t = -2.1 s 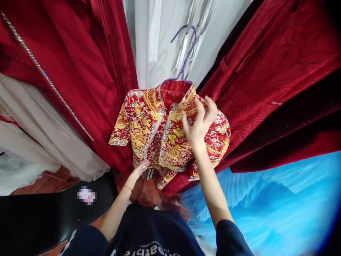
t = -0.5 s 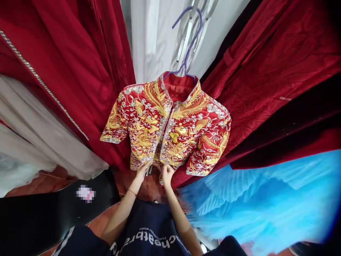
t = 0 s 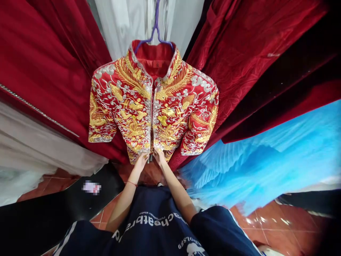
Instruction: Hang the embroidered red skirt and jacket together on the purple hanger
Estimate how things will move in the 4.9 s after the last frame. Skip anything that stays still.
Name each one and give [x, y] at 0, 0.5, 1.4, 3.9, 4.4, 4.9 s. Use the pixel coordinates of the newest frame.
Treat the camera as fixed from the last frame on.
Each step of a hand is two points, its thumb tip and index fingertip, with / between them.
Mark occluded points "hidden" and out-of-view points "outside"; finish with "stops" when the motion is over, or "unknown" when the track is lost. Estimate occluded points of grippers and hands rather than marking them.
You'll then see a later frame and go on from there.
left hand: [147, 153]/[145, 152] [147, 153]/[146, 151] [149, 152]/[150, 149] [154, 155]/[154, 151] unknown
right hand: [155, 146]/[154, 145] [155, 148]/[156, 153] [154, 150]/[156, 153] [156, 161]/[159, 162] stops

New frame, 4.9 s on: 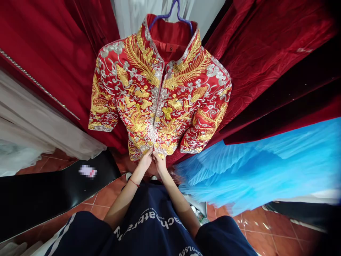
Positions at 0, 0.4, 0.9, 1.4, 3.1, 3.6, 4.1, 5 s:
red jacket with gold embroidery: [159, 96] [159, 96] [160, 98] [160, 97] [154, 103] [154, 108] [155, 104] [159, 88]
right hand: [154, 152]/[157, 155] [153, 151]/[156, 155] [152, 149]/[155, 153] [146, 157]/[149, 160] [154, 106]/[151, 111] [159, 71]/[153, 82] [162, 72]/[156, 83] [185, 68]/[190, 70]

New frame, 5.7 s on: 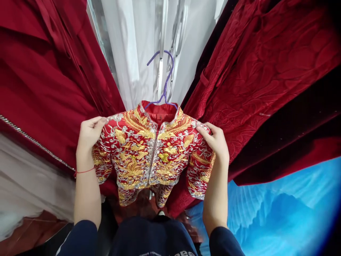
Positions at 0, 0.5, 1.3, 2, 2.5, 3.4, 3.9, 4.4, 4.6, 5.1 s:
left hand: [107, 122]/[105, 128] [105, 135]/[97, 137] [100, 158]/[95, 154] [116, 128]/[110, 124] [114, 124]/[110, 123] [140, 118]/[122, 122] [144, 139]/[130, 120] [144, 145]/[130, 132] [144, 144]/[130, 131] [136, 157]/[128, 142]
right hand: [197, 130]/[200, 134] [205, 140]/[206, 144] [209, 138]/[212, 142] [205, 138]/[209, 141] [200, 134]/[201, 132] [182, 115]/[189, 126] [188, 135]/[207, 122] [172, 149]/[180, 139] [171, 147]/[181, 137] [174, 156]/[184, 145]

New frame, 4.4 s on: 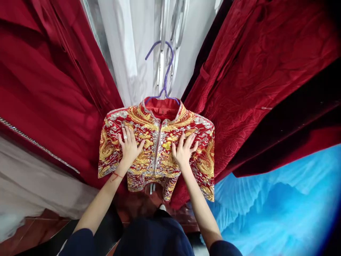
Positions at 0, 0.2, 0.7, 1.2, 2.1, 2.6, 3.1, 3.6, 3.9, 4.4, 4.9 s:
red jacket with gold embroidery: [158, 144] [158, 147] [157, 148] [157, 151] [157, 151] [159, 157] [156, 150] [158, 147] [156, 147] [158, 148] [159, 148]
left hand: [145, 142]/[130, 129] [145, 140]/[131, 128] [138, 153]/[129, 138] [113, 148]/[112, 142] [113, 202]/[112, 198] [141, 153]/[135, 142] [151, 114]/[142, 116] stops
right hand: [172, 144]/[181, 134] [172, 143]/[181, 133] [175, 152]/[184, 141] [204, 156]/[214, 150] [205, 197]/[204, 192] [173, 161]/[171, 160] [159, 134]/[157, 136] [160, 130]/[156, 137] [159, 143]/[155, 149] [157, 166]/[154, 172] [155, 175]/[156, 184]

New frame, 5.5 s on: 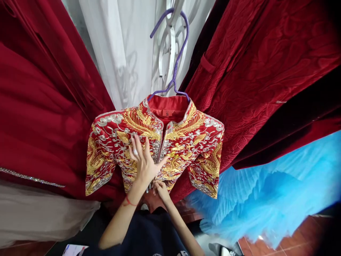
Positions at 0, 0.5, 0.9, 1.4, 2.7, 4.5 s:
red jacket with gold embroidery: [159, 146] [155, 146] [159, 145] [160, 151] [188, 153] hidden
left hand: [165, 153]/[145, 134] [135, 168]/[128, 158] [140, 165]/[121, 155] [85, 152]/[90, 142] [120, 122]/[121, 125] [119, 122]/[110, 117]

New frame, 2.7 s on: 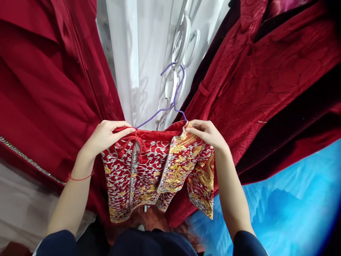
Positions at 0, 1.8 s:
left hand: [134, 130]/[133, 133] [133, 129]/[126, 126]

